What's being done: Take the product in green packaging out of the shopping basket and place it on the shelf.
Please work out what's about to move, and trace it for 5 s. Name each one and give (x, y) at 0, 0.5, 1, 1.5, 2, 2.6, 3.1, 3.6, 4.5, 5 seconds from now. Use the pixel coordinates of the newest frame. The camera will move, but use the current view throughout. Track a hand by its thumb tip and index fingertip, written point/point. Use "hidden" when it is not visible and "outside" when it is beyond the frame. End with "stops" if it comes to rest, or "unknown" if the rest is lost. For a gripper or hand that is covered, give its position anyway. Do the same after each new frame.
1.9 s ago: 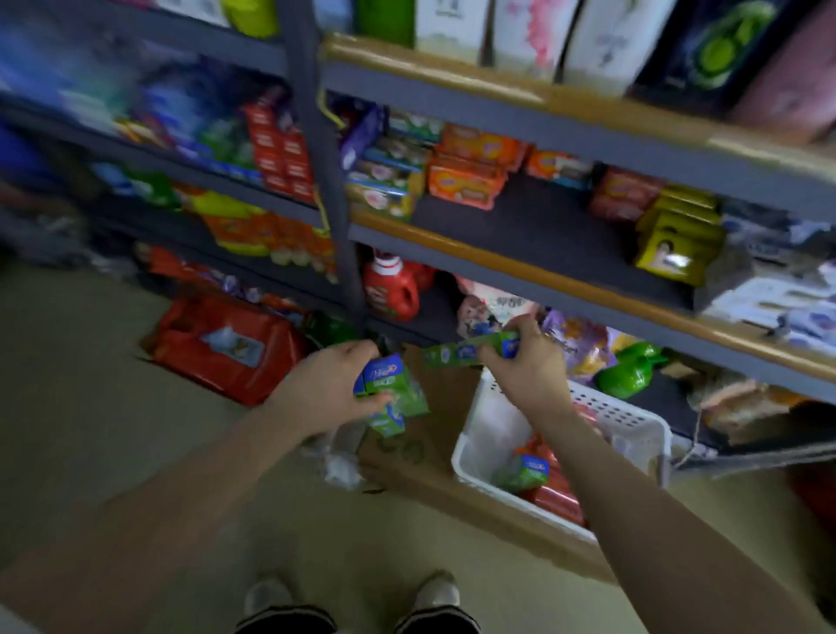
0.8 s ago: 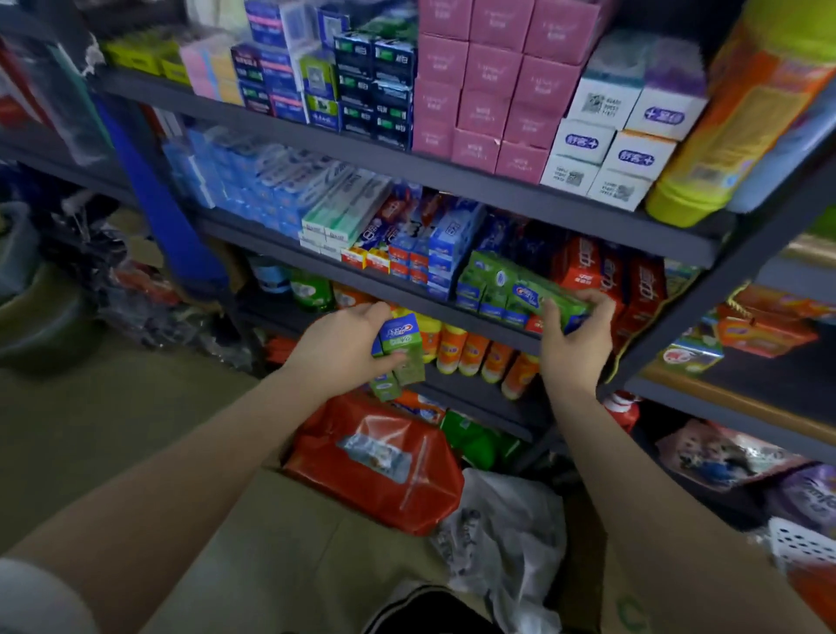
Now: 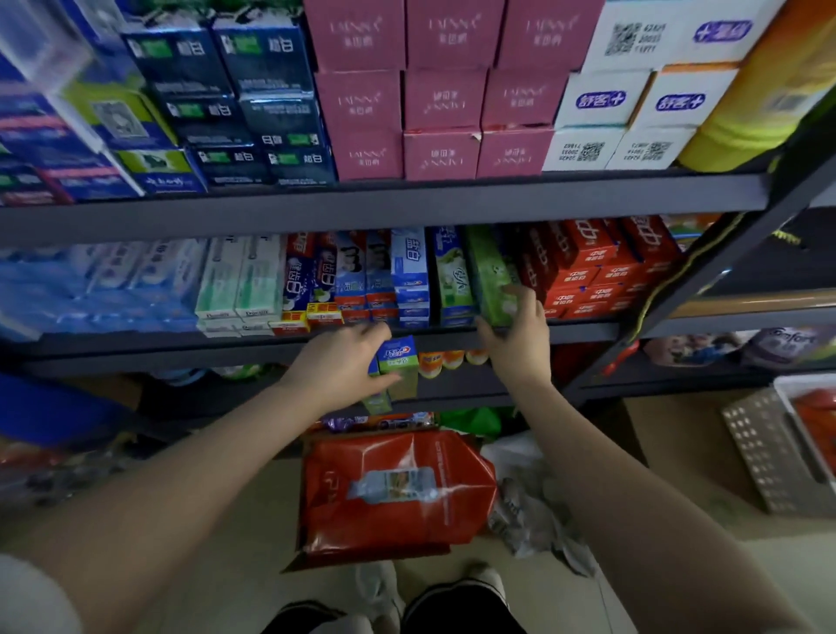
green toothpaste box: (491, 275) (480, 268) (480, 268) (480, 268) (480, 268) (480, 268) (480, 268) (480, 268) (489, 276) (497, 253)
green toothpaste box: (398, 363) (404, 383) (484, 376) (520, 284) (507, 264) stops
green toothpaste box: (376, 401) (378, 419) (431, 416) (427, 404) (410, 410) (471, 338) (452, 281) (443, 270) (445, 253) (445, 253)
left hand: (406, 368)/(387, 335) (411, 387)/(403, 351) (459, 396)/(454, 338) (455, 381)/(433, 361) (412, 411)/(407, 377) (435, 357)/(430, 301) (465, 318)/(449, 328) (427, 326)/(431, 308) (420, 300)/(442, 282) (426, 307)/(444, 285)
right hand: (478, 315)/(505, 289) (450, 344)/(454, 319) (484, 380)/(490, 346) (559, 351)/(540, 315) (538, 328)/(518, 275) (515, 367)/(527, 323) (488, 338)/(486, 294) (450, 304)/(455, 258) (495, 332)/(513, 329) (483, 314)/(469, 337)

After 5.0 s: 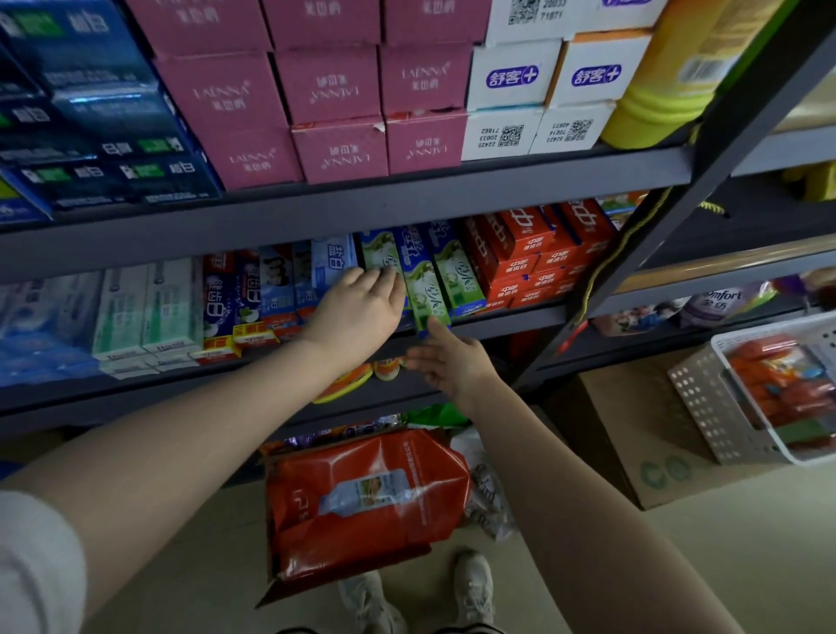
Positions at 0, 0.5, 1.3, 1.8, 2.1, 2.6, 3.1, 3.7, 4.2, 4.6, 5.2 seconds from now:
green toothpaste box: hidden hidden hidden hidden hidden hidden (803, 428) (803, 428) (803, 428) (805, 425) outside
left hand: (366, 315)/(383, 290) (400, 330)/(375, 287) (390, 324)/(386, 309) (393, 318)/(381, 332) (388, 315)/(380, 337) (384, 315)/(375, 339) (423, 393)/(416, 384) (821, 507)/(796, 496) outside/(834, 424) (772, 409)/(759, 406) outside/(830, 435)
right hand: (428, 316)/(417, 341) (445, 333)/(437, 294) (407, 302)/(407, 276) (435, 316)/(407, 263) (417, 298)/(404, 260) (411, 299)/(402, 270) (489, 368)/(491, 361) outside outside (830, 416)/(830, 396) outside

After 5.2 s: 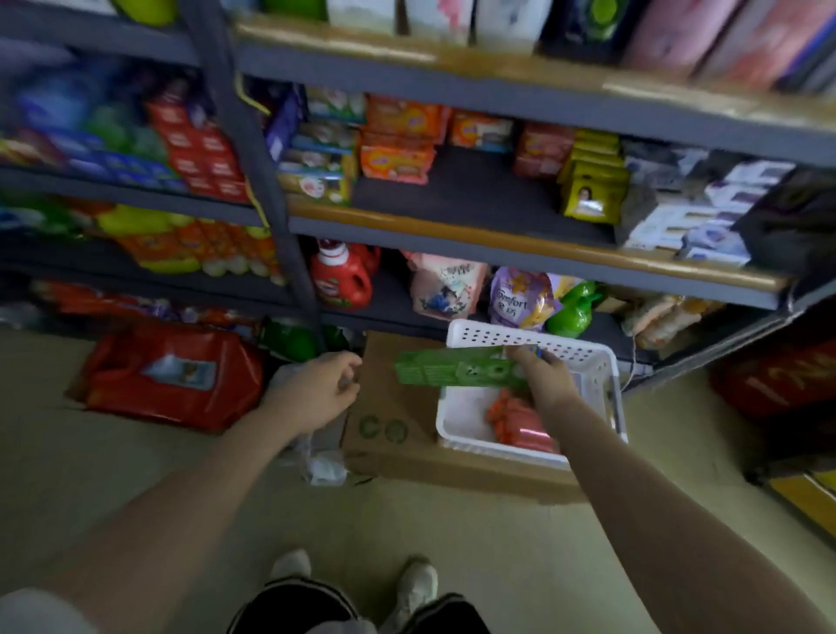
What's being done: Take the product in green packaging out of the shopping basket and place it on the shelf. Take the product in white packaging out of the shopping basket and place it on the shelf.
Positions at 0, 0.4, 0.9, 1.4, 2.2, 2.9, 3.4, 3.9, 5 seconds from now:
green toothpaste box: (464, 367) (203, 329) (33, 275) (110, 128) (121, 118) (124, 117) (124, 117) (124, 117) hidden
left hand: (362, 379)/(363, 353) (149, 377)/(133, 313) outside (22, 164)/(36, 137) (102, 145)/(110, 126) (113, 150)/(109, 135) (72, 143)/(102, 145) (164, 232)/(184, 228) (504, 381)/(509, 374)
right hand: (507, 348)/(511, 354) (240, 348)/(229, 321) (44, 284)/(41, 267) (117, 140)/(131, 140) (160, 175)/(168, 151) (179, 187)/(176, 172) (165, 209)/(185, 210) (219, 269)/(243, 276) (614, 454)/(610, 454)

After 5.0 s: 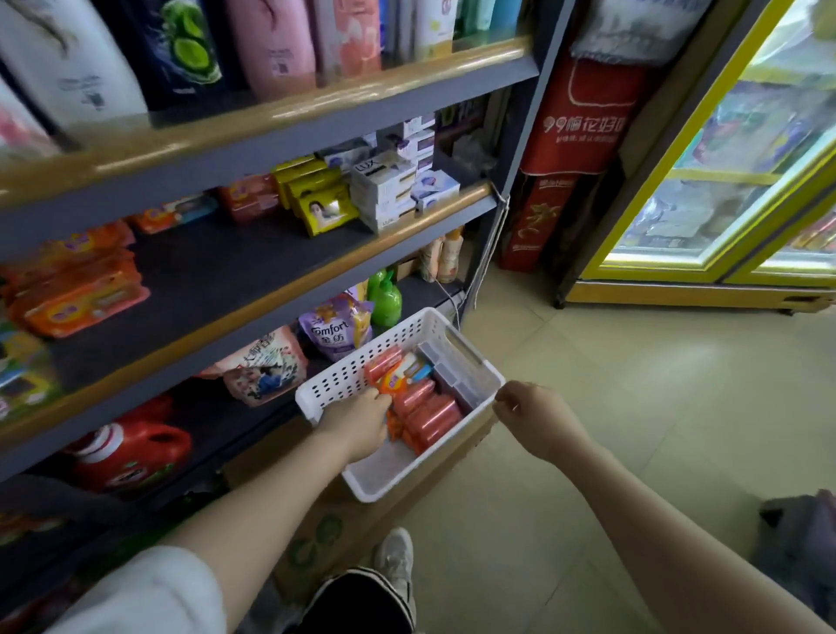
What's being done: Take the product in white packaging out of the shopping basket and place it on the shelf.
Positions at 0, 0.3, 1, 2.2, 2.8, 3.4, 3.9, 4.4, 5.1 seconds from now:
white Safeguard soap box: (452, 373) (452, 373) (445, 374) (480, 246) (444, 175) (433, 175) (438, 185) stops
white Safeguard soap box: (432, 350) (432, 350) (434, 347) (437, 271) (445, 211) (436, 218) (446, 213) (461, 173) (453, 160)
left hand: (383, 417)/(382, 405) (399, 387)/(394, 382) (418, 357)/(430, 343) (442, 281)/(416, 273) (451, 220)/(424, 209) (442, 228)/(417, 214) (460, 220)/(433, 196) (456, 191)/(435, 178) (450, 185)/(431, 160)
right hand: (498, 401)/(495, 402) (475, 366)/(474, 367) (450, 375)/(453, 366) (494, 240)/(499, 250) (450, 163)/(451, 179) (430, 199)/(432, 173) (460, 209)/(453, 217) (481, 154)/(480, 168) (463, 133)/(460, 138)

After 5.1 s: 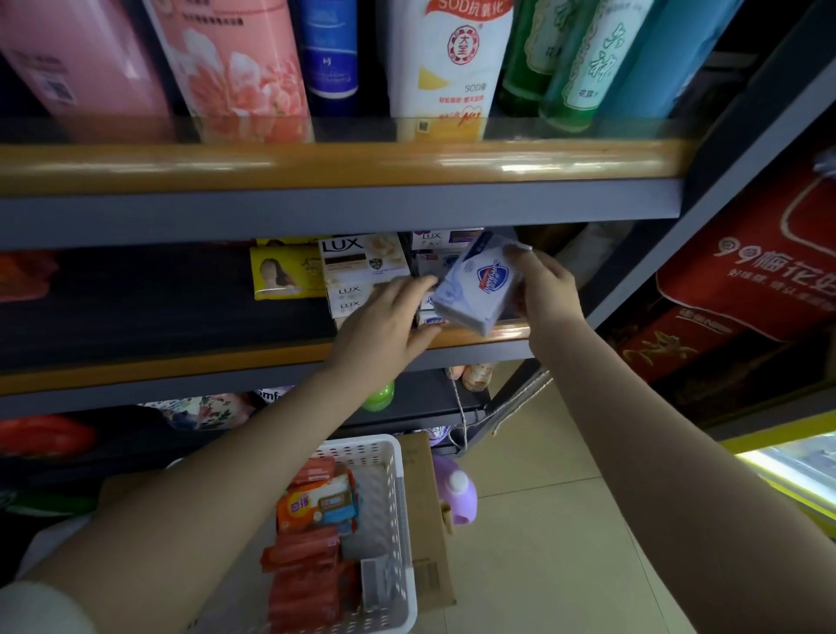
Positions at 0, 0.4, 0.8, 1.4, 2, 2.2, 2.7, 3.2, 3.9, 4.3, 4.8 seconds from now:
white Safeguard soap box: (479, 281) (453, 301) (475, 271) (460, 266) (456, 278) stops
white Safeguard soap box: (376, 582) (376, 582) (376, 582) (376, 582) (376, 582) (376, 582) (376, 582) (376, 582) (370, 537) (366, 508) (355, 471)
left hand: (440, 324)/(432, 275) (478, 359)/(443, 316) (436, 335)/(423, 284) (412, 369)/(418, 343) (384, 396)/(390, 378) (364, 396)/(374, 381) (364, 384)/(372, 370) (339, 428)/(344, 407) (308, 572)/(305, 515) (319, 535)/(318, 459) (345, 507)/(339, 427)
right hand: (505, 252)/(504, 253) (454, 320)/(459, 291) (496, 259)/(508, 260) (471, 293)/(489, 265) (421, 303)/(490, 256) (417, 288)/(484, 247) (397, 282)/(460, 249) (430, 311)/(478, 270) (366, 568)/(373, 550) (379, 512)/(378, 491) (346, 513)/(361, 435)

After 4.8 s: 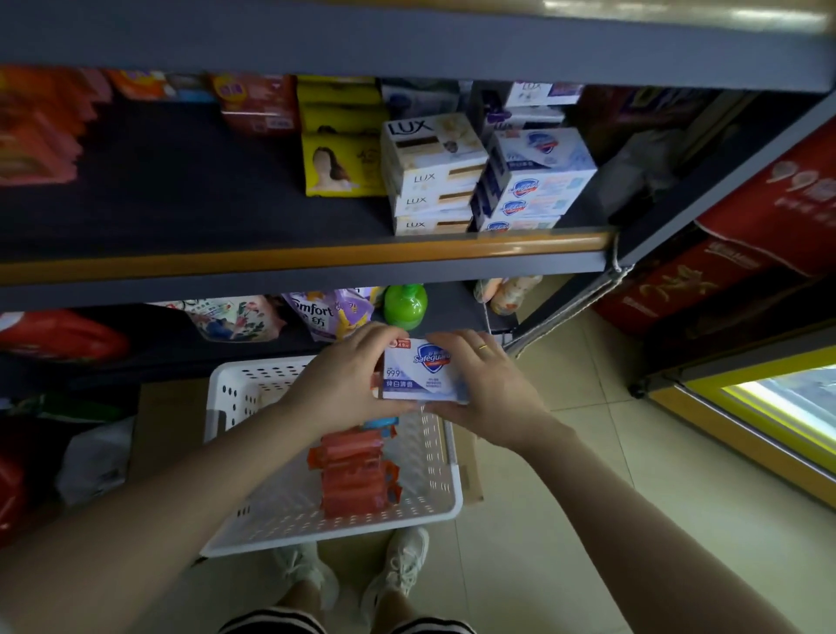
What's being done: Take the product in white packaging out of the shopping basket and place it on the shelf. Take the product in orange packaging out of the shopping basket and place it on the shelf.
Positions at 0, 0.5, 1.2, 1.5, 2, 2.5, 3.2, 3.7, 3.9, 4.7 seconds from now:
white Safeguard soap box: (423, 370) (554, 154) (553, 139) stops
orange wrapped soap bar: (347, 446) (347, 446) (347, 446) (347, 446) (355, 444) (299, 418) (145, 264) (235, 153) (240, 138) (210, 128)
orange wrapped soap bar: (354, 477) (354, 477) (354, 477) (354, 477) (353, 478) (380, 446) (268, 299) (248, 198) (242, 192) (228, 158)
left hand: (416, 401)/(406, 327) (419, 330)/(429, 307) (420, 339)/(425, 318) (347, 421)/(353, 396) (342, 453)/(345, 421) (295, 418)/(289, 412) (119, 247)/(122, 247) (210, 143)/(206, 134) (224, 140)/(213, 121) (197, 185)/(213, 153)
right hand: (419, 406)/(428, 336) (540, 187)/(572, 141) (573, 203)/(613, 170) (411, 455)/(406, 449) (370, 495)/(367, 452) (390, 459)/(385, 448) (290, 314)/(303, 298) (260, 211)/(293, 194) (255, 200)/(283, 183) (294, 210)/(309, 208)

